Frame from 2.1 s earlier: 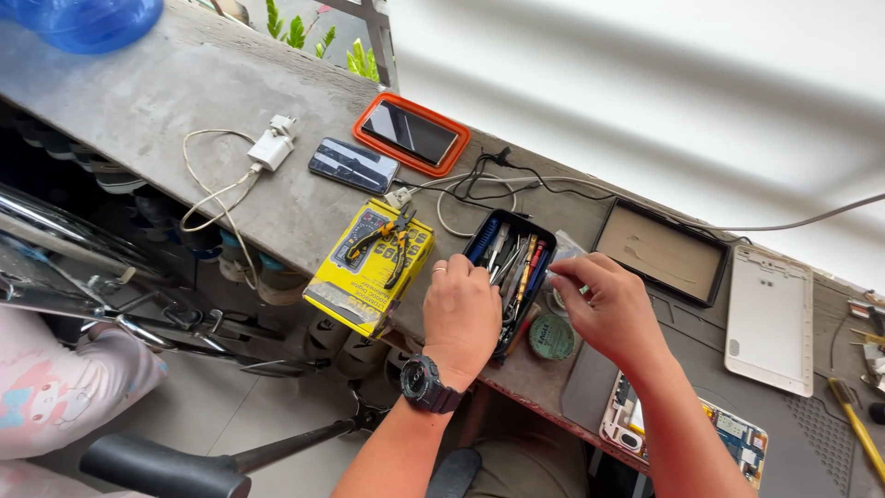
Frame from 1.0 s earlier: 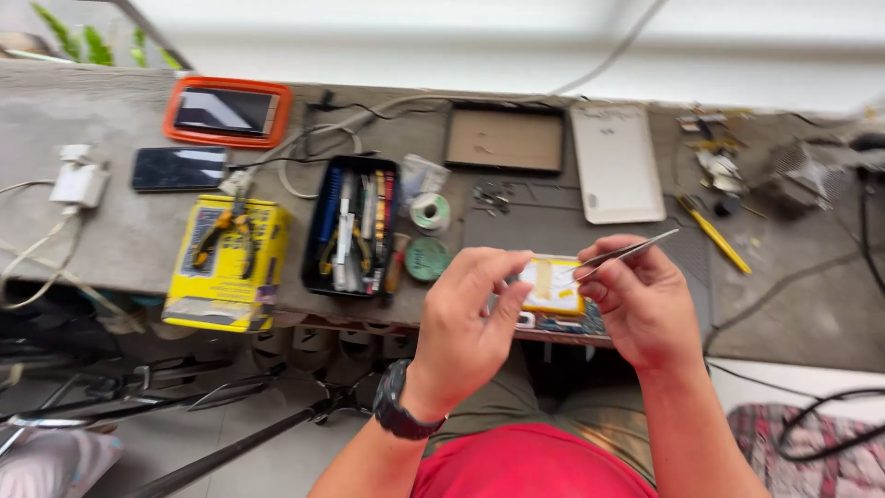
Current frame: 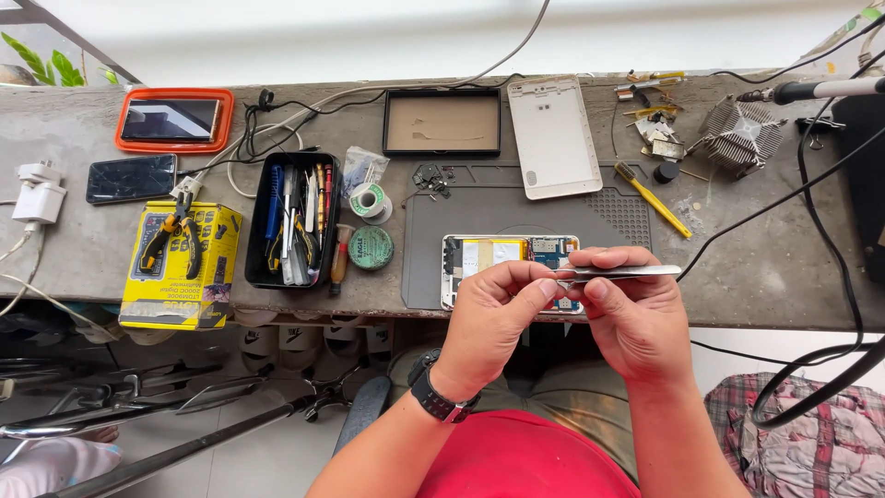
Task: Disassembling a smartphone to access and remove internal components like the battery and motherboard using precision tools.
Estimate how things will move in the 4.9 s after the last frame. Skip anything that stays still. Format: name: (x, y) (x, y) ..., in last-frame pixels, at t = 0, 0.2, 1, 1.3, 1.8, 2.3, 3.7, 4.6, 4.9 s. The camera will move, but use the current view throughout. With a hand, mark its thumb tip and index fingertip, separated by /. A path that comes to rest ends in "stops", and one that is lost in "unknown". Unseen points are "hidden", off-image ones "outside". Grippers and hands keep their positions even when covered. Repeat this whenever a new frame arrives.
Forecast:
metal tweezers: (617, 273) (602, 270) (512, 194) (483, 184) (482, 185) (421, 120) (461, 142) (471, 183) (467, 170)
left hand: (558, 278)/(562, 269) (520, 270)/(532, 264) (430, 257)/(436, 270) (435, 259)/(437, 276) (431, 263)/(433, 279) (429, 264)/(430, 281) (440, 266)/(438, 281) stops
right hand: (592, 282)/(600, 262) (586, 279)/(594, 261) (490, 205)/(498, 188) (470, 194)/(474, 177) (469, 192)/(472, 178) (414, 131)/(413, 114) (448, 153)/(452, 140) (462, 190)/(461, 174) (460, 182)/(453, 169)

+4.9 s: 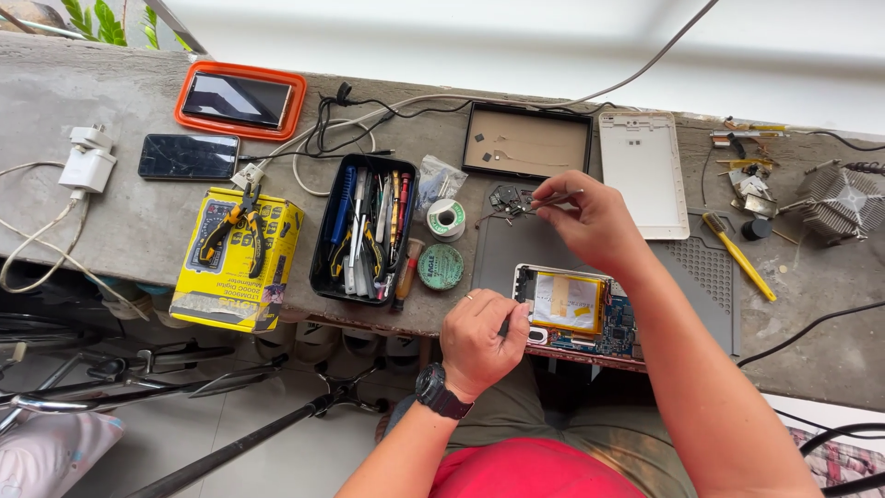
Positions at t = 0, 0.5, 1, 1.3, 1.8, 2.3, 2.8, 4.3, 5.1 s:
metal tweezers: (553, 201) (550, 188) (556, 172) (546, 211) (554, 194) (554, 167) (552, 203) (551, 145) (543, 213)
left hand: (523, 303)/(516, 317) (523, 303)/(516, 316) (524, 304)/(518, 317) (525, 304)/(517, 318) (527, 305)/(518, 319) (526, 304)/(519, 318) (533, 314)/(525, 320) (540, 354)/(528, 349) (545, 349)/(521, 346)
right hand: (542, 212)/(539, 198) (538, 200)/(536, 188) (539, 187)/(541, 173) (540, 219)/(539, 202) (540, 202)/(542, 190) (538, 178)/(543, 166) (543, 213)/(542, 196) (531, 157)/(537, 146) (530, 221)/(532, 210)

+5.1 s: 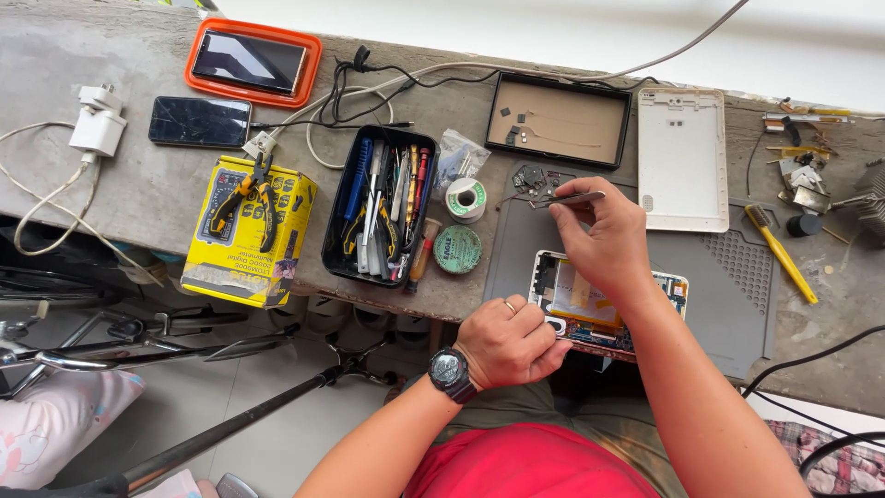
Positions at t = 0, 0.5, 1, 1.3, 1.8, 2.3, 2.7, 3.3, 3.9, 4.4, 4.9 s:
metal tweezers: (571, 199) (570, 202) (573, 200) (575, 199) (571, 199) (570, 116) (582, 108) (618, 119) (600, 177) (591, 180) (581, 106)
left hand: (565, 346)/(539, 340) (565, 345)/(538, 341) (565, 345)/(538, 341) (565, 344)/(537, 340) (564, 343)/(538, 341) (537, 259)/(533, 260) (526, 211)/(529, 206) (528, 198)/(531, 201) (502, 175)/(510, 180) (485, 252)/(494, 247) (524, 280)/(536, 274)
right hand: (556, 208)/(559, 195) (556, 208)/(560, 197) (558, 207)/(561, 198) (560, 206)/(564, 196) (554, 203)/(558, 195) (553, 128)/(557, 116) (566, 122)/(570, 107) (591, 127)/(596, 113) (585, 189)/(586, 176) (578, 191)/(576, 180) (564, 123)/(569, 112)

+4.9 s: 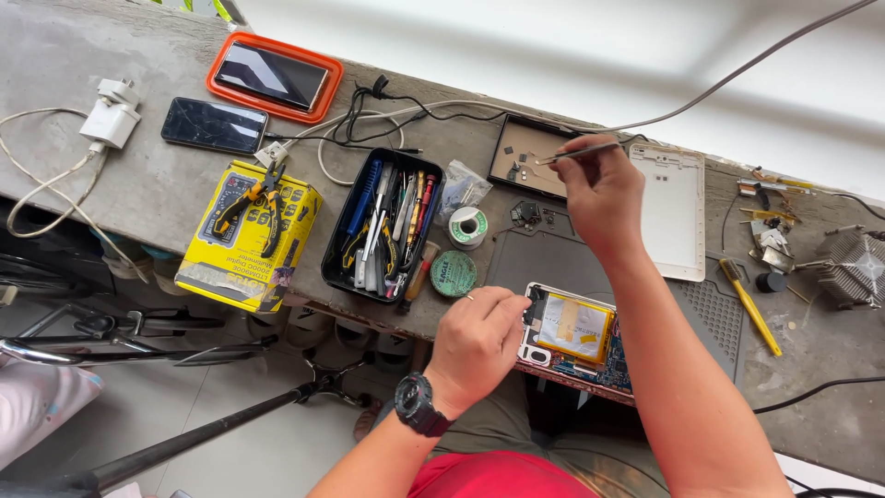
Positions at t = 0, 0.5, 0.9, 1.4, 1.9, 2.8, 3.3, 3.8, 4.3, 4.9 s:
metal tweezers: (581, 152) (571, 203) (559, 212) (562, 195) (587, 152) (562, 210) (552, 240) (545, 248) (556, 175) (570, 248)
small black plastic component: hidden hidden hidden (533, 214) (532, 174) (510, 167) stops
right hand: (564, 165)/(569, 156) (555, 213)/(557, 201) (554, 219)/(548, 205) (549, 202)/(549, 193) (566, 162)/(571, 152) (551, 217)/(549, 206) (540, 238)/(539, 230) (536, 238)/(536, 238) (550, 176)/(551, 169) (555, 243)/(554, 234)

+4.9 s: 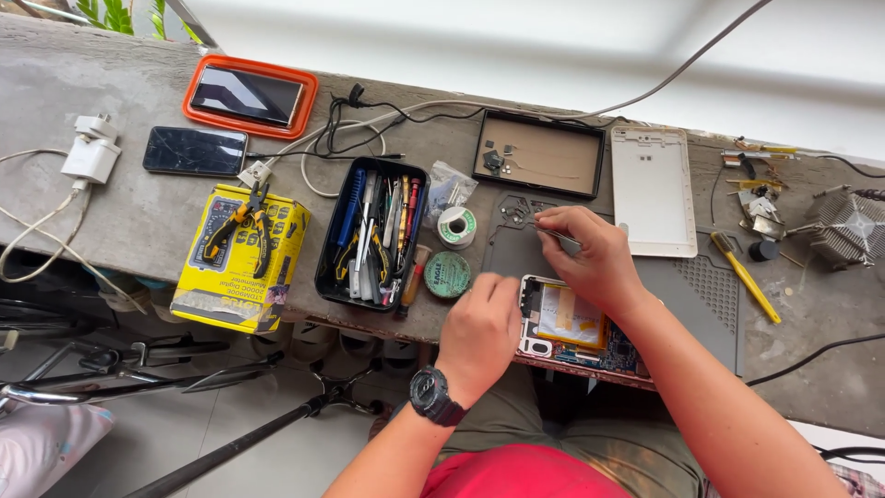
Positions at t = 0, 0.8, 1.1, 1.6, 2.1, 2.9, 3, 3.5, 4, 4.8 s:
metal tweezers: (559, 237) (560, 160) (573, 138) (529, 240) (516, 221) (534, 188) (536, 183) (548, 161) (571, 203) (560, 185)
short thin wire: (548, 212) (537, 153) (534, 132) (525, 132) stops
right hand: (543, 233)/(542, 224) (543, 161)/(544, 154) (563, 147)/(564, 137) (532, 245)/(531, 243) (527, 237)/(522, 238) (524, 235)/(527, 240) (526, 234)/(530, 241) (531, 170)/(535, 160) (552, 208)/(557, 193) (547, 203)/(553, 188)

